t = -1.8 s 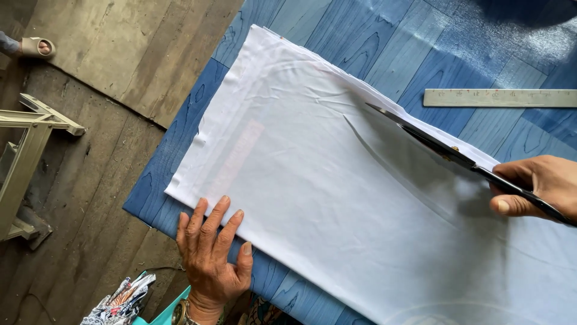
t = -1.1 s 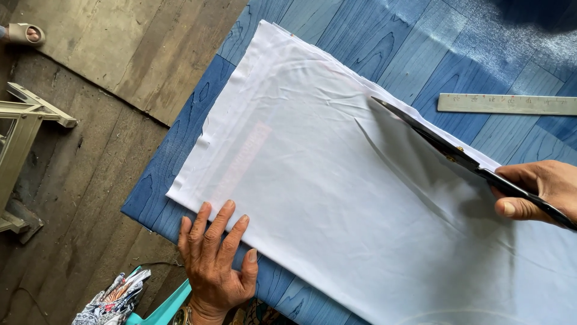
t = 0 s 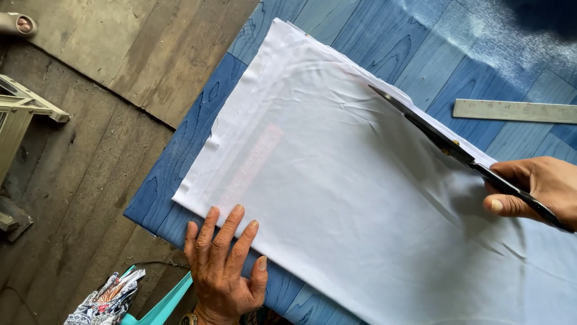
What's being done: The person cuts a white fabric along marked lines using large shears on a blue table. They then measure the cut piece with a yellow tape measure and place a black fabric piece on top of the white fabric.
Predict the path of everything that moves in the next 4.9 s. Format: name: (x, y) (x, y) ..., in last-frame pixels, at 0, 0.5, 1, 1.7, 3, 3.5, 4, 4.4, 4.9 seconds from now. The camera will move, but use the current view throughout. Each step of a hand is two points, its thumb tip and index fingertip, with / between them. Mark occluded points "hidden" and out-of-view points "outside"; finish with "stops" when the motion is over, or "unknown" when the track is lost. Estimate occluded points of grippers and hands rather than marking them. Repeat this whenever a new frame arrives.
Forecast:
large black shears: (469, 159) (456, 146) (450, 141) (430, 125) (412, 101) (318, 182) (234, 254) (173, 306) (161, 286)
folded white fabric with black printed side: (368, 204) (368, 204) (368, 204) (368, 204) (368, 204) (368, 204) (368, 204) (329, 198) (324, 198)
left hand: (263, 258)/(257, 224) (264, 258)/(257, 224) (261, 258)/(256, 224) (257, 259)/(256, 225) (258, 272)/(248, 230) (220, 129)/(241, 137) (170, 208)/(186, 189) (147, 210)/(155, 199) (163, 197)/(168, 196)
right hand: (479, 201)/(513, 204) (471, 188)/(497, 192) (461, 187)/(489, 192) (440, 170)/(481, 173) (427, 144)/(461, 151) unknown

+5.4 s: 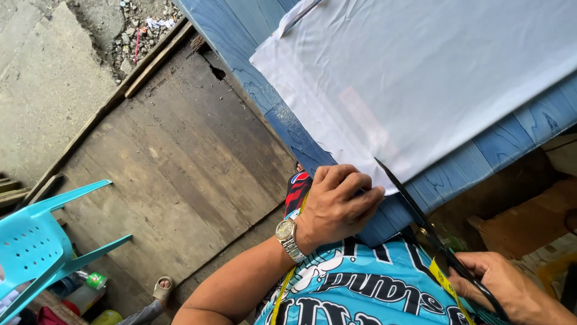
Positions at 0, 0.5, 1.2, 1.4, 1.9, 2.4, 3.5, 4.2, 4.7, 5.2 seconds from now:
large black shears: (436, 241) (427, 224) (410, 202) (406, 196) (402, 182) (388, 169) (337, 105) (350, 113) (435, 203) (505, 112)
folded white fabric with black printed side: (424, 72) (421, 67) (422, 63) (420, 62) (420, 64) (421, 64) (450, 27) outside stops
white fabric scraps: hidden hidden hidden hidden hidden hidden (319, 118) (283, 100) outside outside
left hand: (379, 195)/(382, 191) (377, 192)/(378, 187) (367, 187)/(370, 184) (365, 185)/(368, 182) (362, 181)/(365, 181) (361, 181)/(364, 184) (357, 194)/(368, 194) (290, 151)/(295, 155) outside (298, 15)/outside
right hand: (446, 278)/(461, 290) (437, 263)/(444, 269) (418, 239)/(429, 253) (414, 234)/(421, 246) (408, 218)/(423, 233) (392, 206)/(416, 217) (342, 134)/(371, 158) (368, 125)/(371, 162) (463, 236)/(441, 250) unknown

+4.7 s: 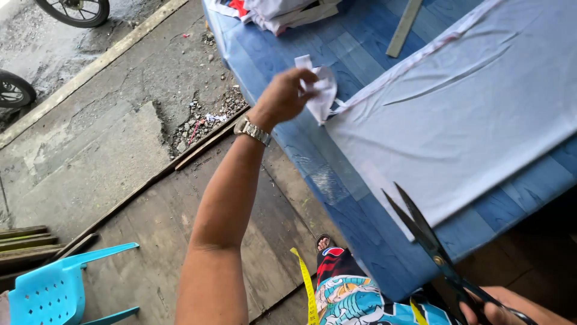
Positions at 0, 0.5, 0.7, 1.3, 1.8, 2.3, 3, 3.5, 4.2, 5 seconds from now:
large black shears: (444, 265) (493, 194) (512, 166) (394, 75) (382, 81) (383, 80) (382, 80) (562, 76) outside outside
white fabric scraps: (320, 90) (323, 90) (319, 92) (316, 91) (319, 96) (320, 95) (317, 95) (321, 69) (451, 27) outside
left hand: (313, 93)/(316, 83) (327, 119)/(330, 103) (315, 117)/(316, 103) (316, 117)/(314, 112) (320, 124)/(319, 121) (320, 123)/(317, 120) (316, 119)/(313, 117) (319, 72)/(317, 70) (470, 13)/(463, 6) outside

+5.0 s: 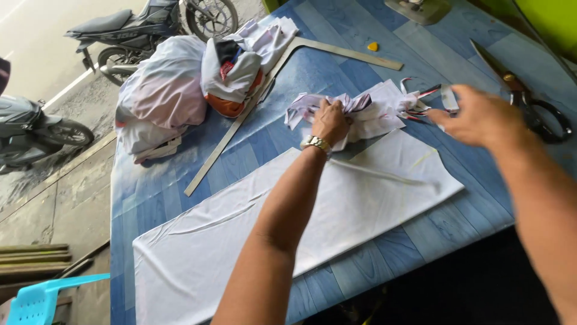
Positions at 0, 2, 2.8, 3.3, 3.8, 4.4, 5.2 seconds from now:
white fabric scraps: (347, 113) outside hidden hidden hidden hidden hidden
yellow tape measure: outside outside outside (416, 316) (404, 268) (397, 224) (383, 205)
left hand: (347, 118)/(341, 112) outside outside (211, 262)/(195, 241) (284, 295)/(320, 274) (285, 191)/(312, 181) (291, 159)/(289, 149)
right hand: (427, 111)/(455, 90) outside outside unknown

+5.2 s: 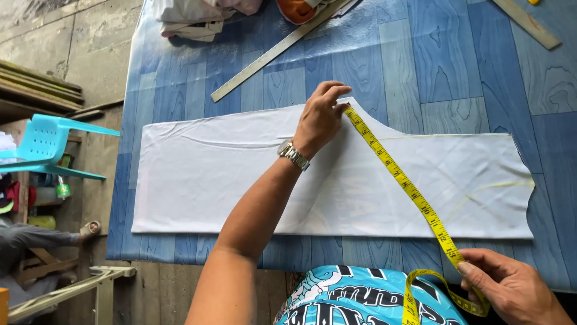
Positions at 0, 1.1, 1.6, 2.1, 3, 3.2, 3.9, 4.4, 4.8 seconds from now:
yellow tape measure: (415, 194) (437, 168) (441, 161) (454, 147) (484, 153) (469, 200) outside stops
left hand: (343, 104)/(348, 92) (362, 139)/(364, 118) (370, 144)/(387, 125) (368, 147)/(393, 133) (369, 132)/(404, 113) (450, 139)/(465, 129) (477, 125)/(478, 133) (481, 131)/(493, 132) (480, 175)/(513, 169)
right hand: (464, 268)/(455, 256) (526, 227)/(516, 207) (532, 208)/(528, 197) (542, 165)/(540, 160) (562, 196)/(558, 195) unknown

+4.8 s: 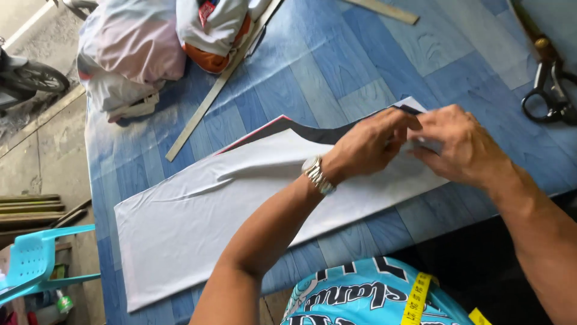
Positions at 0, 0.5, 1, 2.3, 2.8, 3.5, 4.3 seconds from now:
folded white fabric with black printed side: (284, 199) (301, 227) (300, 237) (316, 213) (324, 204) (326, 204) (319, 200)
left hand: (395, 146)/(411, 132) (307, 266)/(313, 263) (409, 181)/(398, 154) (365, 137)/(365, 140) (372, 130)/(372, 129) (386, 128)/(384, 124) (336, 140)/(350, 123)
right hand: (414, 161)/(408, 138) (451, 251)/(443, 250) (485, 258)/(474, 257) (433, 202)/(436, 181) (433, 201)/(433, 186) (420, 217)/(423, 196) (423, 211)/(421, 193)

